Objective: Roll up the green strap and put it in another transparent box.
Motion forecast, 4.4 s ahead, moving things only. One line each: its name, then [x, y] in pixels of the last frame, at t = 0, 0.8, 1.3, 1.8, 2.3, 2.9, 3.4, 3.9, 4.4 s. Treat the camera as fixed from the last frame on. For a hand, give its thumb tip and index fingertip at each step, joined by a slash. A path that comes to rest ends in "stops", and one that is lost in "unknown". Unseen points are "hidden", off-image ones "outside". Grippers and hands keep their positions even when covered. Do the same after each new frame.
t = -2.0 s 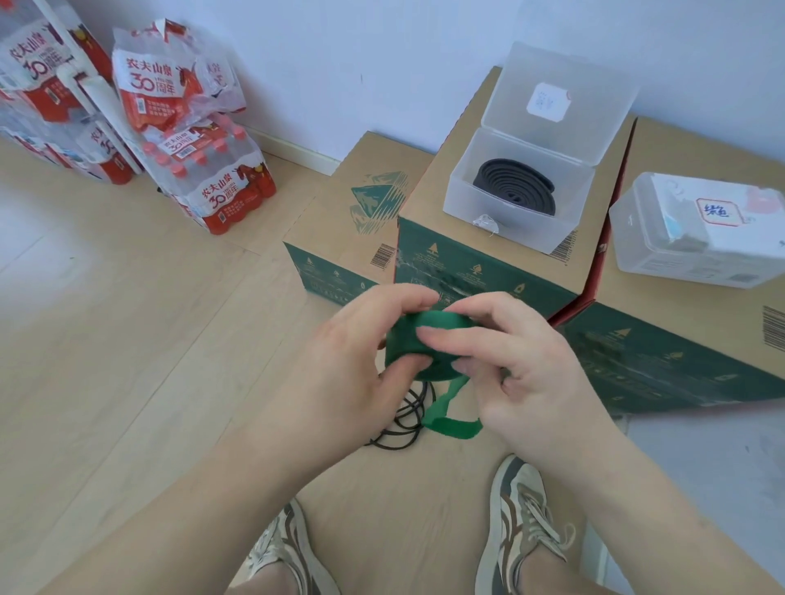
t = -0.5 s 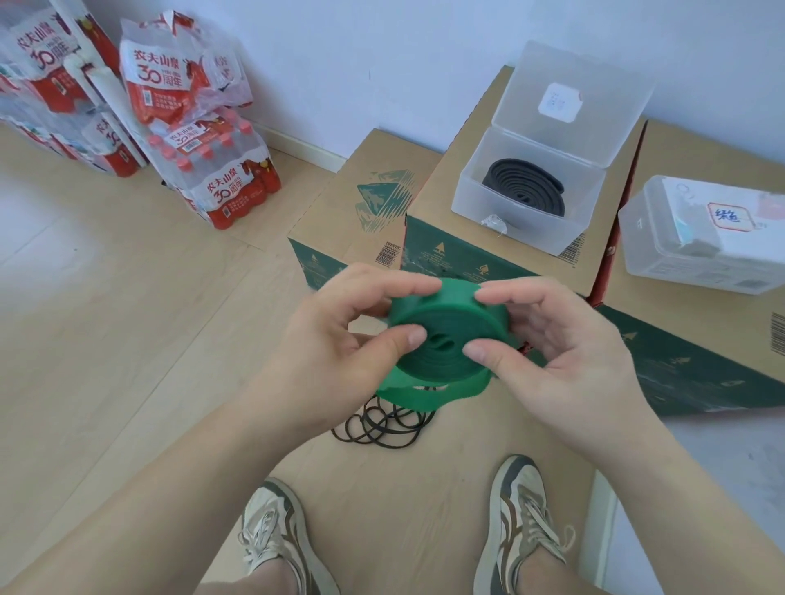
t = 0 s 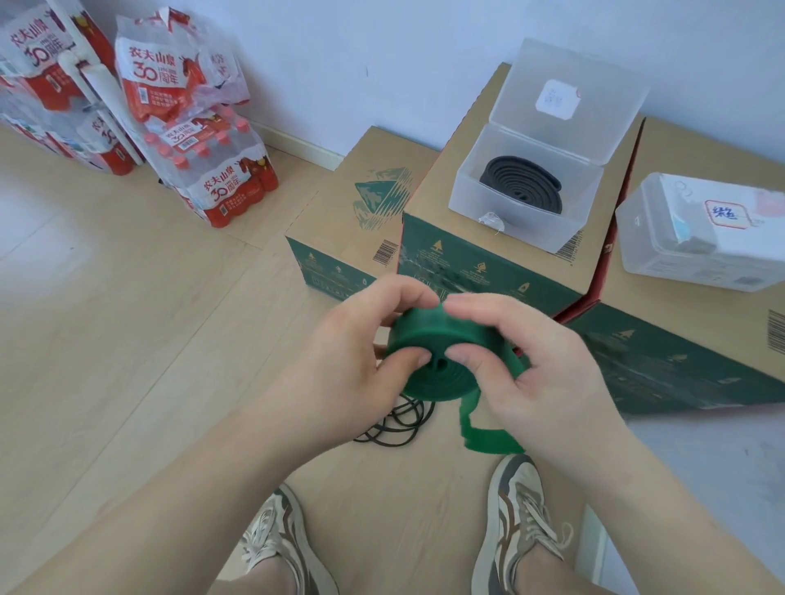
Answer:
green strap: [439, 356] [436, 340] [443, 368] [461, 380] [433, 336] [410, 343] [426, 364] [441, 366] [477, 333]
left hand: [419, 351]/[435, 309] [409, 341]/[431, 291] [436, 366]/[445, 320] [442, 369]/[441, 311] [406, 331]/[394, 288] [392, 332]/[399, 278] [402, 345]/[430, 308] [421, 355]/[418, 318] [449, 309]/[464, 269]
right hand: [457, 346]/[444, 314] [453, 351]/[456, 304] [456, 360]/[445, 331] [475, 347]/[454, 320] [464, 324]/[457, 283] [453, 323]/[443, 297] [436, 355]/[456, 312] [455, 350]/[445, 313] [502, 341]/[519, 275]

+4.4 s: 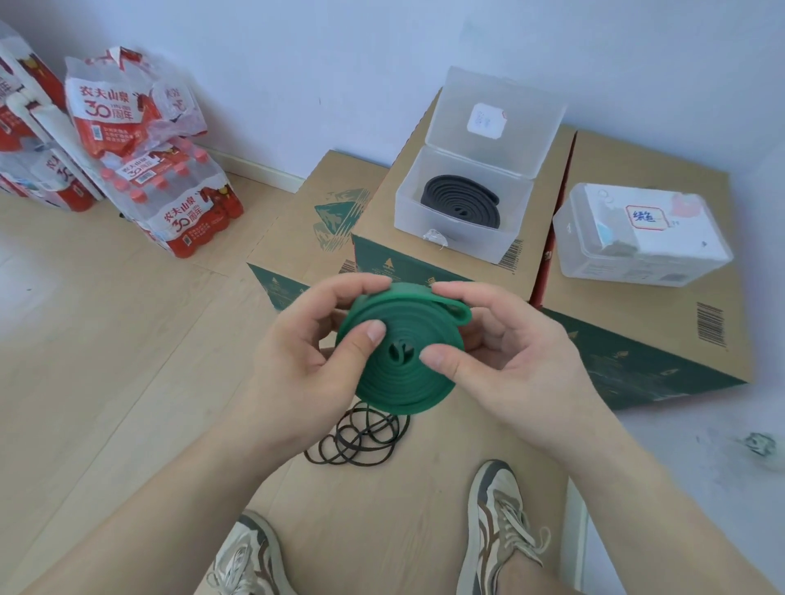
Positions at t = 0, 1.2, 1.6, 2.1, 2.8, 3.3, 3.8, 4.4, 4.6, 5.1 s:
green strap: [402, 350] [653, 335] [658, 349] [653, 345] [671, 303] [654, 289] [643, 280] [605, 305] stops
transparent box with white printed lid label: [642, 234] [656, 236] [655, 236] [650, 270] [612, 274] [597, 261] [590, 258] [612, 259] [607, 262] [601, 269]
left hand: [375, 329]/[386, 290] [637, 268]/[637, 243] [654, 258]/[651, 233] [678, 260]/[650, 238] [657, 265]/[662, 219] [622, 305]/[643, 238] [608, 306]/[652, 205] [594, 320]/[665, 246] [588, 324]/[658, 256] [587, 322]/[637, 272]
right hand: [427, 356]/[436, 291] [700, 315]/[713, 283] [707, 327]/[717, 290] [692, 323]/[698, 286] [744, 281]/[759, 260] [718, 269]/[738, 247] [700, 264]/[717, 236] [654, 279]/[650, 266] [671, 277]/[674, 258] [647, 313]/[645, 299]

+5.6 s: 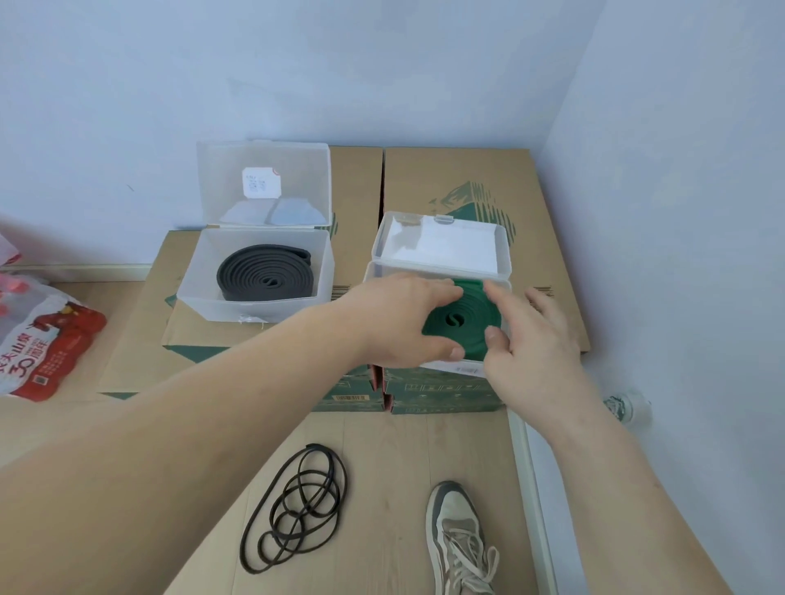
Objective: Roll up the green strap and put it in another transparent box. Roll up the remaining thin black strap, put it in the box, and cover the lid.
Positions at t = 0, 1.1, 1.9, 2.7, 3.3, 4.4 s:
green strap: [462, 319] [450, 286] stops
transparent box with white printed lid label: [439, 282] [436, 296] [440, 261] stops
thin black strap: [298, 507] [298, 507] [298, 507] [308, 498] [245, 507] hidden
left hand: [465, 351]/[460, 287] [416, 337]/[401, 334] [219, 563]/[222, 537] [267, 497]/[266, 479] [222, 472]/[215, 468] unknown
right hand: [496, 327]/[490, 276] [460, 358]/[510, 267] [277, 494]/[283, 482] [314, 457]/[312, 454] [270, 468]/[270, 452] unknown

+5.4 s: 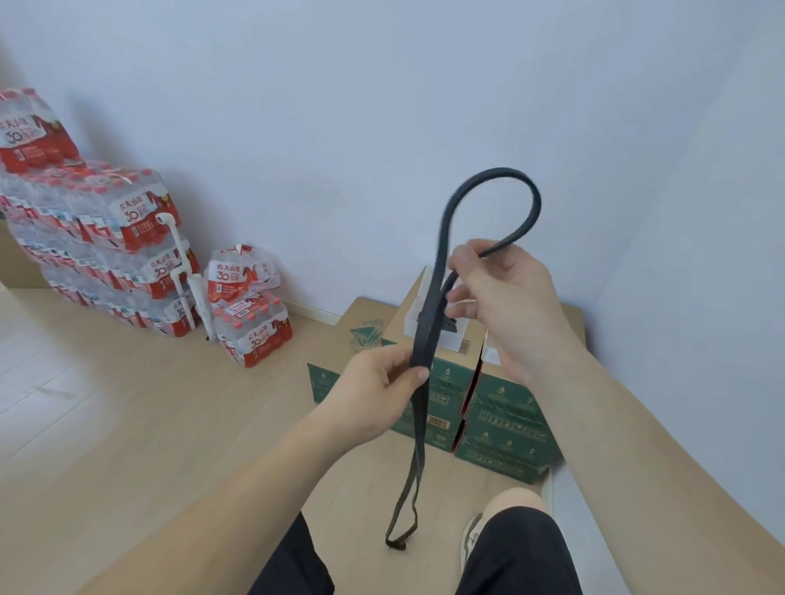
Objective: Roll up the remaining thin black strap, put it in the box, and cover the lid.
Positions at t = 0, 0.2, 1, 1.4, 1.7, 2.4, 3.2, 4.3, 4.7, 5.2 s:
thin black strap: [426, 343] [420, 368] [401, 369] [408, 377] [398, 359] [377, 391] [406, 393] [392, 396] stops
left hand: [420, 369]/[439, 370] [423, 329]/[433, 340] [397, 425]/[407, 418] [395, 342]/[405, 345] [375, 318]/[382, 327] [371, 370]/[377, 374] [405, 409]/[406, 408] [380, 365]/[379, 356] [394, 384]/[391, 363] [387, 374]/[392, 364]
right hand: [461, 251]/[461, 254] [413, 386]/[406, 369] [412, 304]/[403, 317] [404, 406]/[390, 386] [398, 402]/[389, 405] [379, 389]/[369, 393] [405, 362]/[400, 364] [408, 383]/[408, 379] [416, 383]/[422, 382] [402, 376]/[399, 372]

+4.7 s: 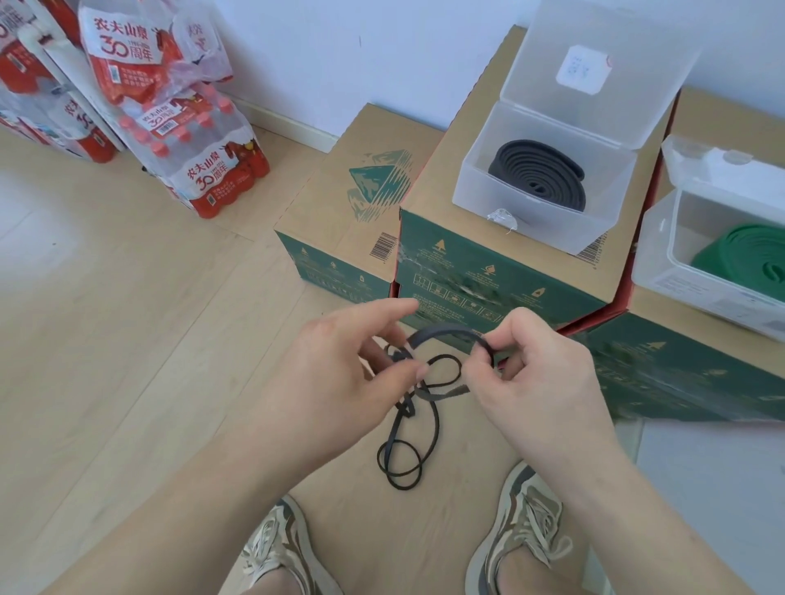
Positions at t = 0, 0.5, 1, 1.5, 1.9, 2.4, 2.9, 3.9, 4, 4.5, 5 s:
thin black strap: [420, 380] [418, 382] [424, 380] [418, 380] [417, 381] [414, 396] [418, 396] [419, 388] [418, 375] [426, 360] [424, 323]
left hand: [421, 366]/[418, 303] [405, 336]/[422, 311] [408, 336]/[432, 318] [406, 334]/[427, 324] [407, 336]/[414, 323] [416, 361]/[375, 369] [404, 336]/[430, 301] [413, 357]/[425, 327] [407, 348]/[426, 330] [415, 347]/[428, 314] [412, 334]/[409, 316]
right hand: [477, 353]/[495, 363] [445, 347]/[440, 341] [448, 350]/[443, 352] [443, 348]/[435, 344] [437, 351]/[434, 356] [422, 364]/[414, 356] [436, 344]/[431, 332] [442, 353]/[429, 347] [433, 351]/[440, 337] [451, 341]/[431, 340] [428, 341]/[441, 313]

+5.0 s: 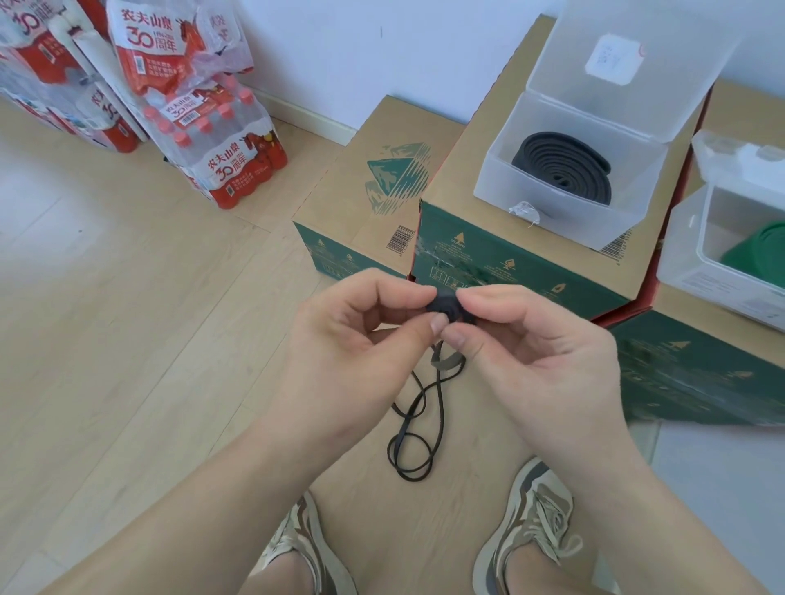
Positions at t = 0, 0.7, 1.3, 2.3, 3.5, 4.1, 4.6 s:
left hand: [434, 324]/[431, 305] [433, 324]/[431, 298] [431, 322]/[429, 296] [434, 327]/[438, 286] [448, 327]/[431, 299] [434, 319]/[432, 266] [435, 315]/[434, 276]
right hand: [450, 331]/[465, 303] [457, 330]/[473, 304] [459, 331]/[484, 302] [477, 326]/[467, 323] [473, 331]/[472, 306] [469, 325]/[473, 294] [466, 326]/[476, 293]

